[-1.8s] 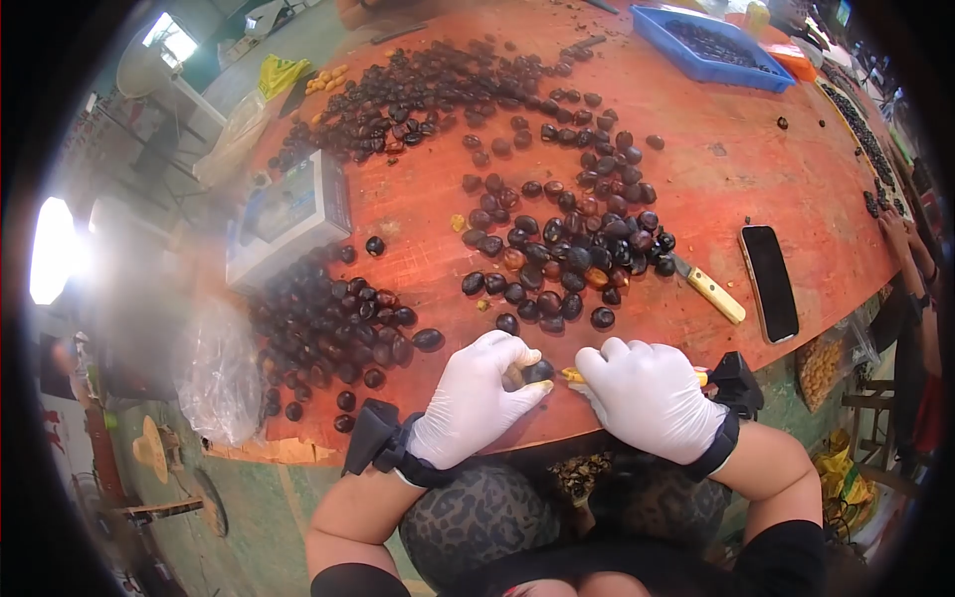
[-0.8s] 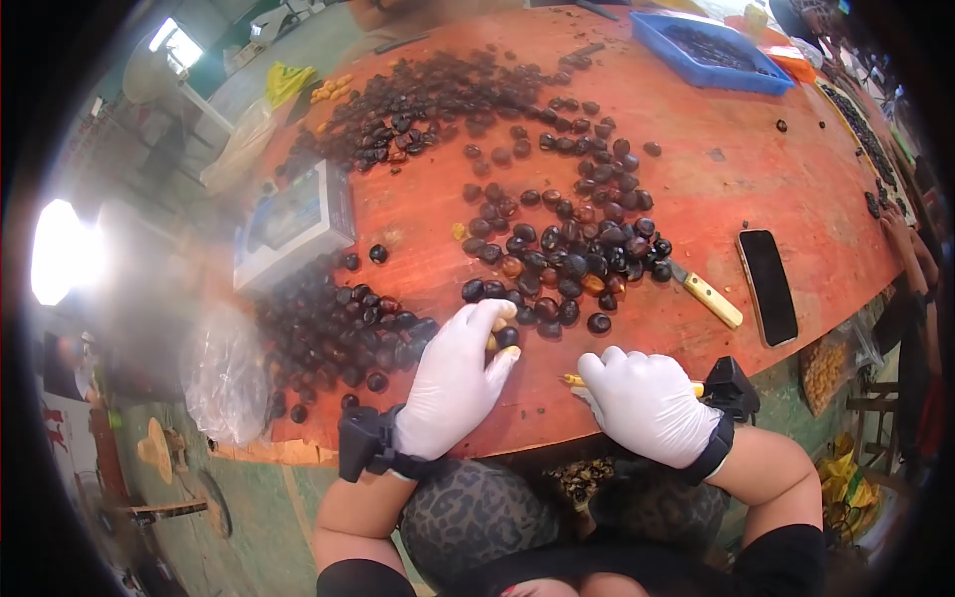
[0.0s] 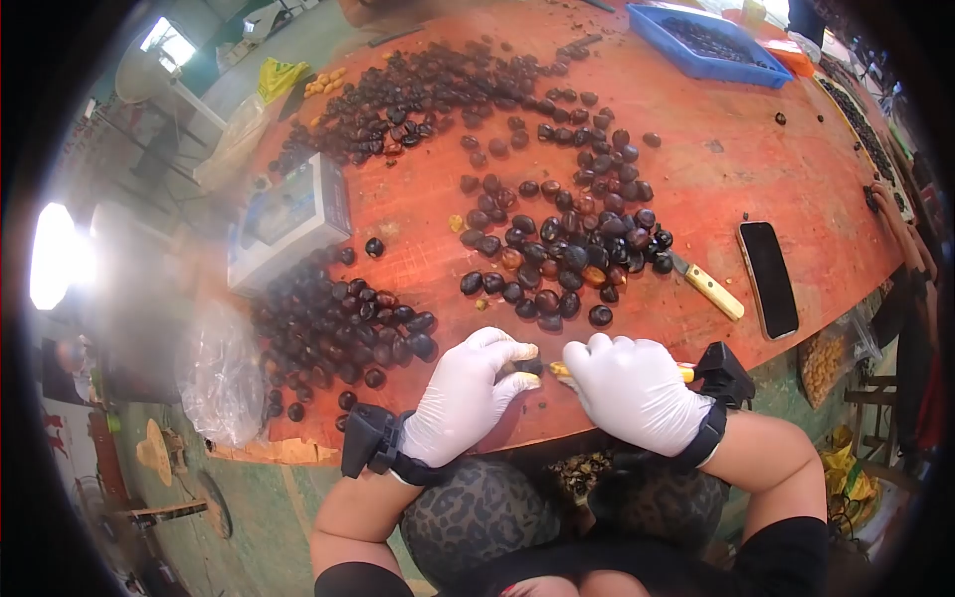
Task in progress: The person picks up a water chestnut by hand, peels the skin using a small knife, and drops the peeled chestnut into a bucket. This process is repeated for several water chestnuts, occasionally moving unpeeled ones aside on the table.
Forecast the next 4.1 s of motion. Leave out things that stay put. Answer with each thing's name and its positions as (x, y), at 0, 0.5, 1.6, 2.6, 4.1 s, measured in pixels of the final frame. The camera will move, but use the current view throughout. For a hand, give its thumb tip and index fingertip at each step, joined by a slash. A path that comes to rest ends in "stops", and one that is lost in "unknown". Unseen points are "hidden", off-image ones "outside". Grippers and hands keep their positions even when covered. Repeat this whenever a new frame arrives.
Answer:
left hand: (529, 383)/(526, 353) (531, 383)/(516, 361) (508, 317)/(529, 288) (504, 361)/(509, 348) (512, 358)/(520, 347)
right hand: (583, 373)/(590, 367) (583, 382)/(595, 374) (588, 388)/(594, 376) (572, 388)/(573, 378) (584, 391)/(581, 375)

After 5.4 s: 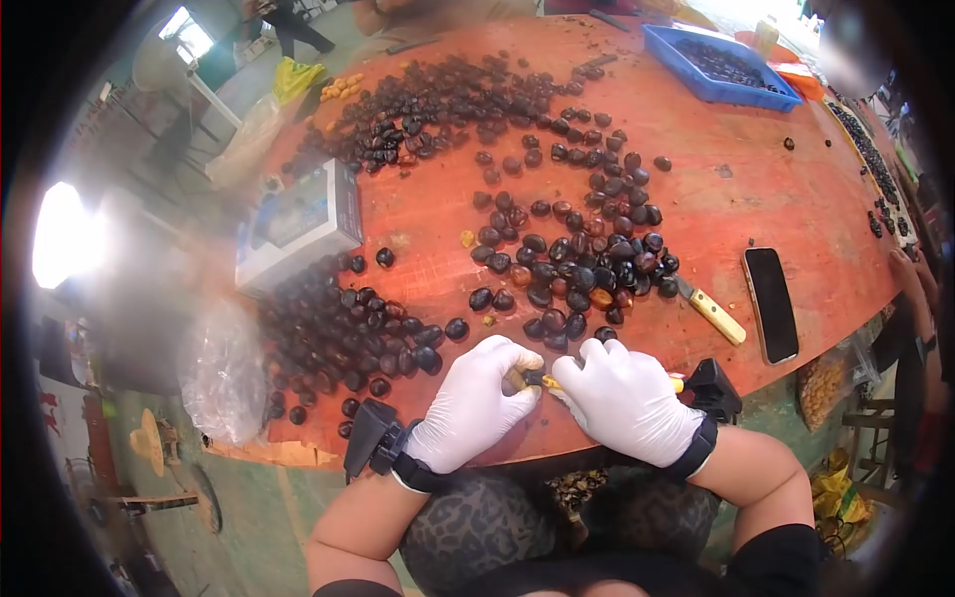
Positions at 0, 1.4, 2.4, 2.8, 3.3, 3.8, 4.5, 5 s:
small yellow-handled peeling knife: (551, 382) (571, 382) (570, 380) (566, 385) stops
dark water chestnut: (480, 298) hidden (533, 379) (527, 381) (482, 370) (436, 358) stops
dark water chestnut: (503, 301) (503, 301) (503, 301) (503, 301) (513, 305) (547, 389) stops
left hand: (531, 390)/(532, 364) (475, 322)/(472, 273) (534, 395)/(525, 371) (525, 391)/(513, 371) (502, 318)/(508, 279) (541, 399)/(543, 370) (547, 401)/(528, 378) (543, 398)/(527, 378)
right hand: (573, 388)/(581, 377) (586, 394)/(598, 382) (590, 388)/(597, 380) (590, 393)/(597, 385) stops

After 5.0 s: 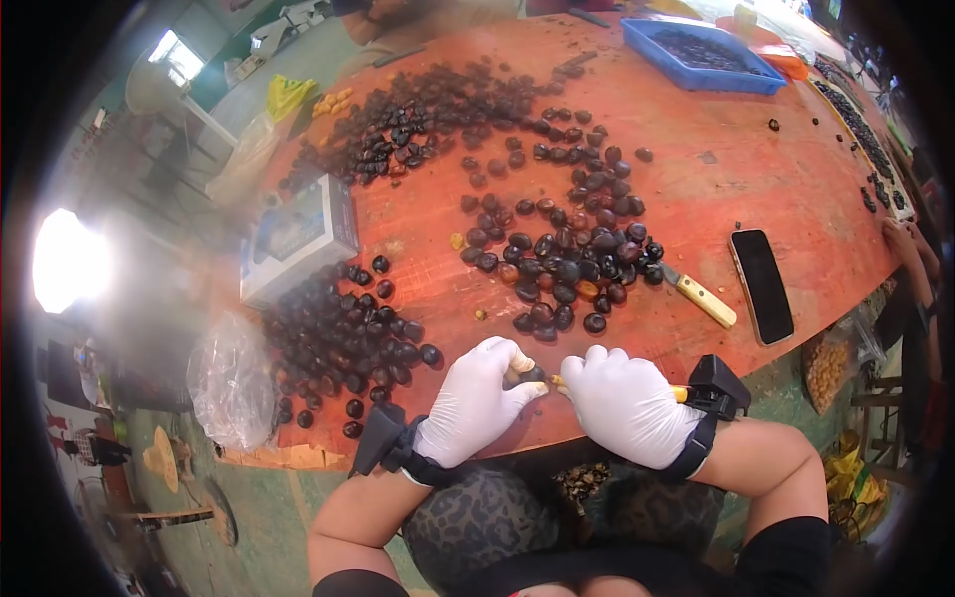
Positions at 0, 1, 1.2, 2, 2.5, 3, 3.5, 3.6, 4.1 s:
small yellow-handled peeling knife: (558, 381) (568, 371) (553, 378) (565, 379) (573, 376) (573, 374) (557, 378) (544, 376) (536, 375)
dark water chestnut: (531, 375) (462, 312) (462, 312) (462, 312) hidden hidden hidden hidden hidden
dark water chestnut: (524, 322) (533, 371) (533, 372) (535, 370) hidden hidden hidden hidden hidden
dark water chestnut: (542, 313) (542, 313) (542, 313) (542, 313) (542, 313) (526, 329) (522, 372) stops
left hand: (535, 389)/(518, 371) (533, 385)/(536, 356) (537, 384)/(538, 359) (539, 383)/(528, 363) (432, 339)/(431, 313) (514, 344)/(529, 314) (524, 390)/(526, 348) (524, 390)/(524, 349) (526, 391)/(518, 357)
right hand: (577, 387)/(590, 379) (582, 382)/(591, 371) (573, 385)/(580, 374) (587, 385)/(595, 376) (578, 385)/(601, 377) (587, 384)/(602, 374) (568, 388)/(583, 376) (560, 385)/(570, 374) (563, 383)/(571, 373)

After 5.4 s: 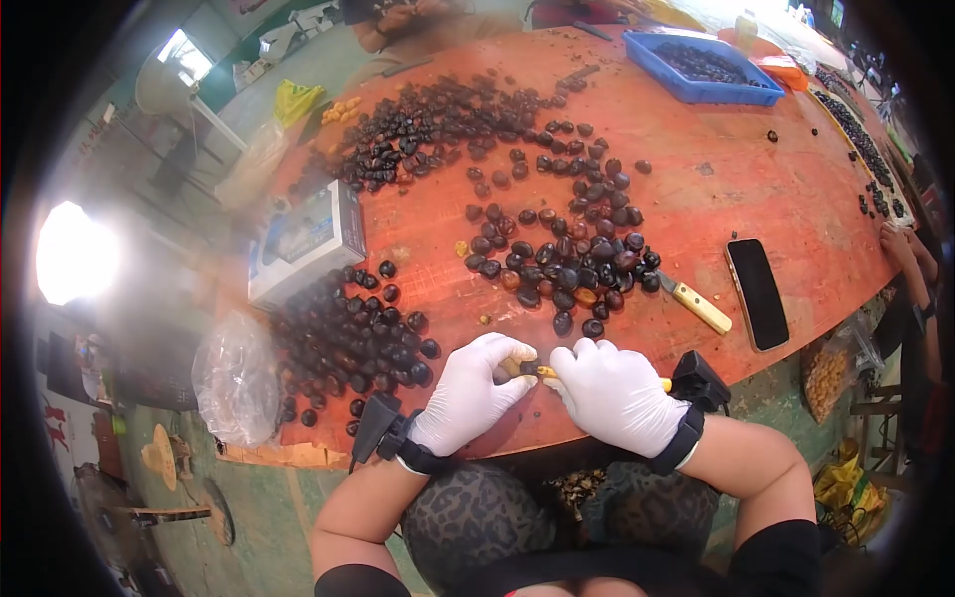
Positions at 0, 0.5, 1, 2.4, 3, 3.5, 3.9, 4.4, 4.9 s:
small yellow-handled peeling knife: (546, 372) (551, 372) (563, 371) (555, 364) (569, 366) (571, 366) (557, 370) stops
dark water chestnut: (528, 297) (528, 297) (528, 297) (534, 365) hidden hidden hidden hidden hidden
reddish-brown water chestnut: (510, 279) (510, 279) (510, 279) (510, 279) (509, 279) (534, 362) stops
left hand: (530, 380)/(527, 356) (532, 382)/(522, 362) (473, 340)/(470, 314) (535, 377)/(527, 354) (507, 312)/(495, 279) (538, 377)/(540, 349) (542, 378)/(539, 352) (545, 375)/(534, 351) (543, 377)/(528, 357)
right hand: (559, 381)/(577, 371) (571, 381)/(580, 372) (578, 382)/(592, 374) (579, 373)/(582, 364) (583, 375)/(596, 368) (584, 378)/(596, 367) (578, 376)/(585, 366) stops

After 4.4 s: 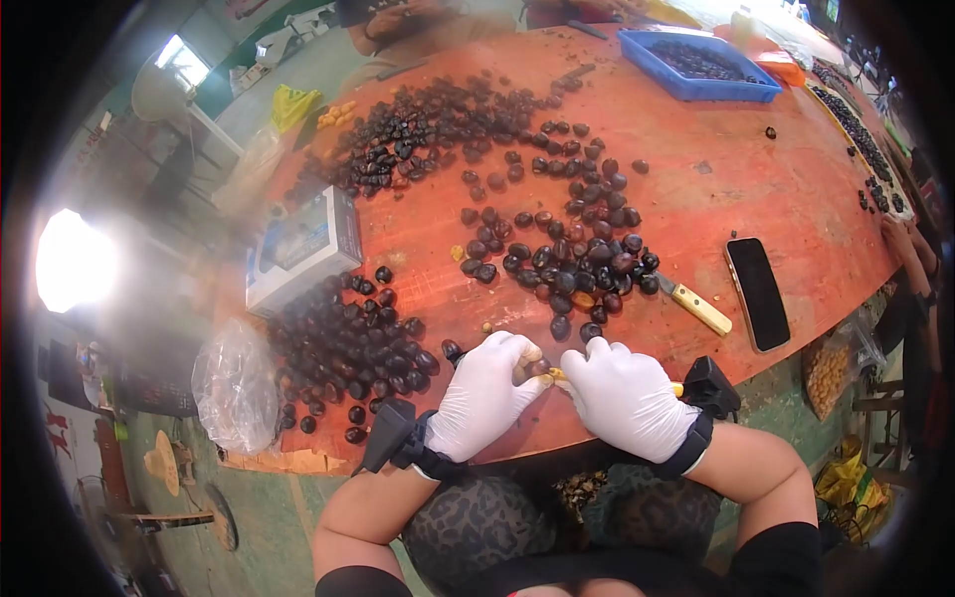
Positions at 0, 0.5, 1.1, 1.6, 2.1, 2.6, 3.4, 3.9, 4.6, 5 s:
reddish-brown water chestnut: (536, 367) (532, 370) hidden hidden (442, 347) (442, 347) (442, 347) (442, 347) (442, 347) hidden
dark water chestnut: (486, 272) (486, 272) (486, 272) (491, 294) (533, 374) (531, 377) (454, 357) hidden hidden hidden
dark water chestnut: (470, 266) (470, 266) (470, 266) (470, 266) (470, 266) (470, 266) (468, 267) (536, 378) (536, 376) (481, 332)
left hand: (543, 380)/(532, 356) (541, 382)/(526, 362) (449, 359)/(459, 338) (505, 313)/(504, 289) (532, 389)/(533, 365) (540, 393)/(520, 374) (470, 280)/(454, 256) (537, 390)/(541, 366) (538, 386)/(529, 370) (475, 309)/(475, 275)

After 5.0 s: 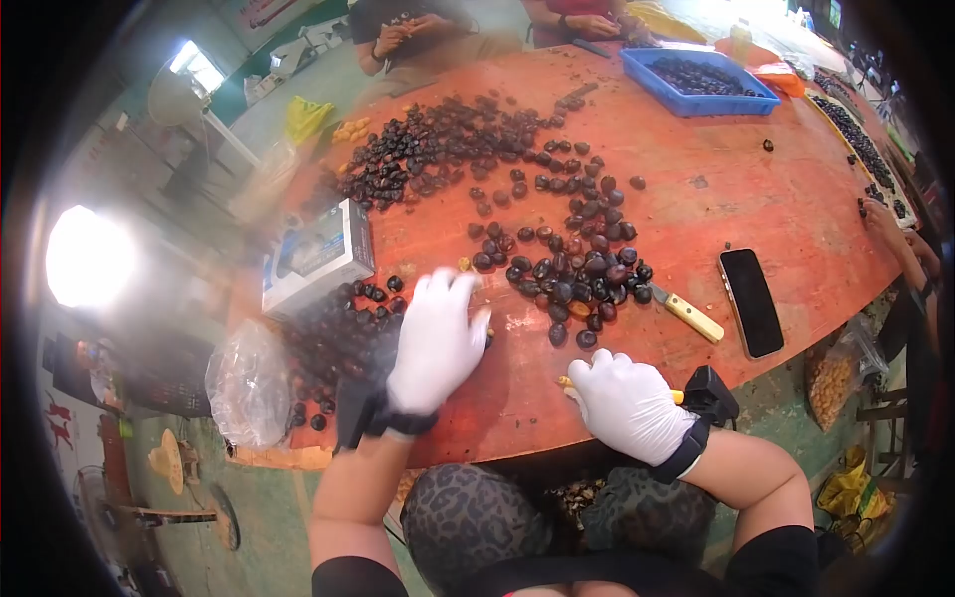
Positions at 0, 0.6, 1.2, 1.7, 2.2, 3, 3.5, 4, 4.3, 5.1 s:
small yellow-handled peeling knife: (566, 381) (569, 380) (552, 381) (551, 381) (595, 366) (727, 328) (696, 347) (647, 355) (654, 362) (658, 347)
dark water chestnut: hidden (522, 353) (532, 377) (531, 380) hidden hidden hidden hidden hidden hidden
left hand: (478, 315)/(478, 284) (526, 364)/(532, 343) (532, 392)/(533, 370) (535, 393)/(525, 374) (476, 357)/(483, 339) (475, 272)/(464, 240) (505, 195)/(501, 184) (530, 244)/(533, 232) (529, 224)/(529, 196) (560, 219)/(565, 200)
right hand: (573, 390)/(593, 384) (582, 390)/(593, 382) (570, 390)/(578, 382) (572, 392)/(579, 383) (598, 379)/(616, 370) (719, 345)/(734, 342) (692, 360)/(697, 329) (641, 367)/(655, 360) (649, 376)/(663, 370) (655, 365)/(666, 352)

